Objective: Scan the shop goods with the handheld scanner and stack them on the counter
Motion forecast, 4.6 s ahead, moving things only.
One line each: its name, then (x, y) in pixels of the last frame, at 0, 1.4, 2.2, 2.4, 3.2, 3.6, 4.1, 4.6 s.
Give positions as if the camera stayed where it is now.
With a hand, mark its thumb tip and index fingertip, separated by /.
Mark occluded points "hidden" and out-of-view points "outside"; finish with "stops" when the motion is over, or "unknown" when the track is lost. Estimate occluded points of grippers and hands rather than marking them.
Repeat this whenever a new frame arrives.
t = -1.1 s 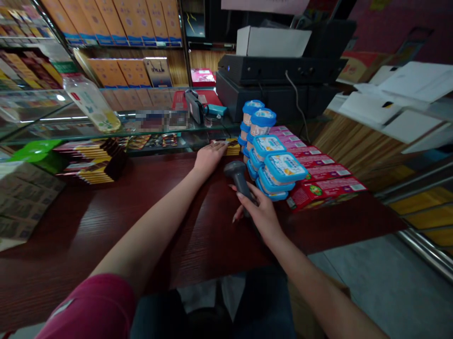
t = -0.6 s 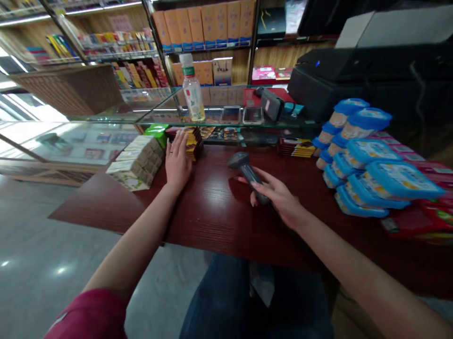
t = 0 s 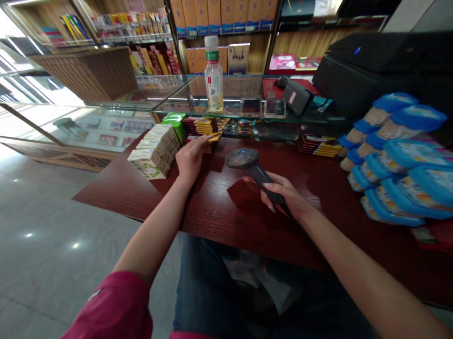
dark gray handheld barcode scanner: (253, 169) (329, 179) (352, 187) (332, 179) (251, 168) (246, 173) (262, 165) (348, 178)
yellow and maroon flat packet: (213, 137) (263, 143) (325, 138) (321, 136) stops
yellow and maroon flat packet: hidden (204, 138) (204, 138) (204, 138) (214, 137) (221, 144) (224, 146) (300, 133)
left hand: (204, 144)/(208, 139) (261, 148)/(265, 145) (320, 148)/(336, 141) (285, 150)/(304, 136) (209, 141)/(210, 137) (218, 146)/(218, 145) (222, 147)/(220, 145) (294, 138)/(298, 132)
right hand: (262, 185)/(249, 174) (325, 196)/(322, 176) (346, 202)/(345, 183) (327, 198)/(319, 180) (260, 195)/(249, 171) (251, 194)/(244, 172) (261, 183)/(258, 168) (345, 190)/(334, 180)

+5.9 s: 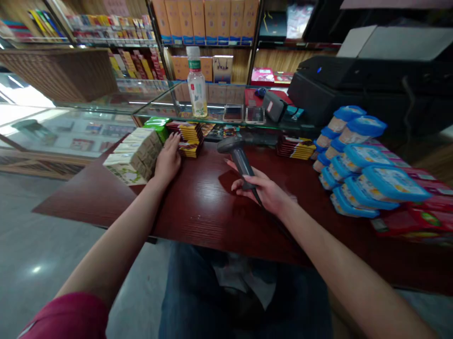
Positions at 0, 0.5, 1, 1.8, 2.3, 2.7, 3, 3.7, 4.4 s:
dark gray handheld barcode scanner: (239, 158) (222, 163) (219, 167) (300, 162) (313, 173) (323, 172) (309, 171) (236, 167) (234, 169)
yellow and maroon flat packet: (185, 145) (193, 136) (197, 142) (235, 144) (298, 140) stops
yellow and maroon flat packet: hidden hidden hidden (185, 147) (185, 147) (185, 147) (185, 147) (194, 138) (207, 147)
left hand: (179, 153)/(184, 135) (185, 148)/(187, 140) (195, 150)/(195, 147) (226, 150)/(230, 145) (291, 144)/(297, 139) (290, 147)/(302, 138) (237, 147)/(248, 136) (188, 148)/(191, 142) (204, 151)/(203, 150)
right hand: (242, 177)/(231, 164) (228, 189)/(217, 171) (225, 196)/(217, 169) (288, 182)/(287, 167) (306, 190)/(306, 179) (314, 186)/(311, 184) (306, 188)/(301, 188) (234, 187)/(234, 179) (232, 191)/(232, 180)

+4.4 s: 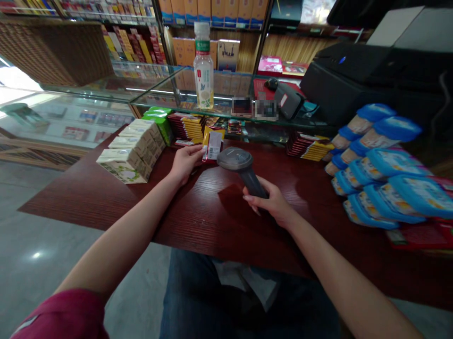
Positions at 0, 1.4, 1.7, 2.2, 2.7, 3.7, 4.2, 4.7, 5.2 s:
dark gray handheld barcode scanner: (245, 171) (348, 188) (292, 182) (240, 166) (238, 169) (339, 179) (357, 187) (345, 185) (254, 165)
yellow and maroon flat packet: (213, 143) (315, 136) (315, 136) (315, 136) (315, 136) (315, 136) hidden hidden hidden
yellow and maroon flat packet: hidden (184, 144) (184, 144) (196, 146) (206, 139) (255, 136) (318, 135) (313, 135) (313, 135)
left hand: (210, 148)/(209, 146) (303, 142)/(316, 131) (224, 146)/(233, 134) (186, 152)/(195, 144) (201, 141)/(204, 142) (255, 143)/(255, 137) (316, 139)/(322, 137) (304, 142)/(327, 134) (191, 149)/(192, 134)
right hand: (242, 197)/(242, 183) (348, 213)/(336, 192) (301, 206)/(283, 191) (247, 184)/(236, 176) (246, 193)/(235, 182) (333, 199)/(319, 187) (355, 200)/(337, 193) (346, 205)/(328, 195) (261, 182)/(249, 174)

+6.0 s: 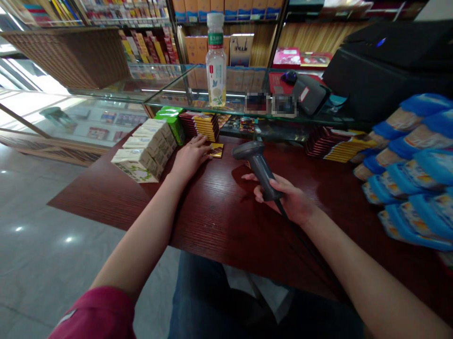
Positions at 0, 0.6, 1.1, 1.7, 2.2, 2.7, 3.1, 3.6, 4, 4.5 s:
dark gray handheld barcode scanner: (257, 164) (255, 168) (251, 170) (260, 162) (341, 168) (385, 205) (382, 205) (320, 194) (279, 177) (274, 185)
yellow and maroon flat packet: (213, 150) (216, 146) (218, 147) (222, 145) (263, 148) (333, 172) stops
yellow and maroon flat packet: hidden (200, 115) (200, 115) (200, 115) (200, 115) (200, 115) (200, 115) (200, 115) (197, 118) (240, 145)
left hand: (210, 156)/(213, 146) (210, 148)/(212, 146) (214, 144)/(217, 144) (219, 145)/(220, 141) (263, 157)/(264, 150) (323, 175)/(340, 172) (330, 172)/(343, 167) (204, 134)/(208, 111) (193, 126)/(199, 121) (233, 144)/(233, 142)
right hand: (267, 180)/(252, 174) (267, 187)/(250, 179) (266, 193)/(248, 183) (273, 185)/(256, 177) (335, 188)/(331, 170) (389, 228)/(372, 208) (388, 228)/(373, 205) (341, 225)/(311, 203) (296, 201)/(272, 188) (293, 219)/(270, 184)

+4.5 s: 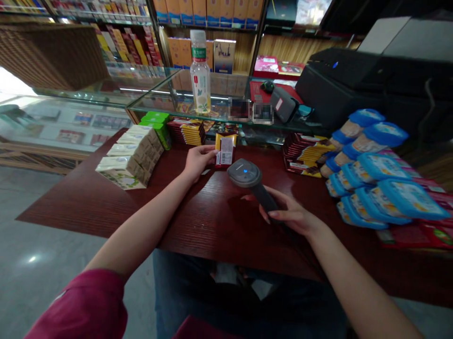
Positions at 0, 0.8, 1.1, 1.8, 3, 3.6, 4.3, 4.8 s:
dark gray handheld barcode scanner: (255, 186) (288, 180) (346, 206) (369, 210) (240, 165) (238, 169) (310, 180) (371, 222)
yellow and maroon flat packet: (225, 150) (228, 150) (270, 153) (301, 165) (304, 166) (304, 166) (304, 166) hidden
yellow and maroon flat packet: (186, 123) (186, 123) (186, 123) (186, 123) (192, 117) (211, 148) (247, 150) (307, 168)
left hand: (219, 149)/(218, 147) (224, 151)/(222, 148) (268, 160)/(270, 156) (301, 174)/(312, 170) (181, 129)/(182, 123) (206, 145)/(204, 144) (245, 148)/(244, 143) (302, 175)/(315, 171)
right hand: (270, 214)/(252, 185) (294, 209)/(283, 184) (356, 235)/(335, 212) (376, 240)/(351, 219) (251, 186)/(237, 173) (249, 191)/(236, 172) (308, 201)/(298, 184) (377, 251)/(354, 229)

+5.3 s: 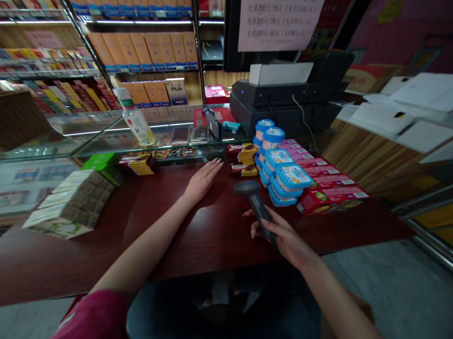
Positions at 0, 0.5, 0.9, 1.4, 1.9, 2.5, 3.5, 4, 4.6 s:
dark gray handheld barcode scanner: (255, 200) (173, 186) (173, 188) (175, 187) (241, 191) (264, 205) (175, 188) (173, 189) (245, 188)
yellow and maroon flat packet: (136, 157) (137, 158) (158, 164) (163, 169) (204, 164) (247, 165) stops
yellow and maroon flat packet: hidden hidden (137, 157) (137, 157) (137, 157) (137, 157) (158, 158) (168, 168) (218, 165)
left hand: (212, 176)/(222, 164) (136, 169)/(140, 159) (145, 165)/(146, 161) (153, 169)/(154, 165) (199, 171)/(202, 165) (243, 173)/(254, 168) (145, 167)/(145, 162) (156, 170)/(156, 168) (207, 170)/(212, 165)
right hand: (259, 218)/(250, 209) (176, 202)/(176, 194) (172, 206)/(176, 191) (173, 205)/(177, 190) (240, 200)/(237, 199) (266, 217)/(259, 210) (174, 206)/(177, 192) (173, 208)/(175, 190) (237, 197)/(242, 196)

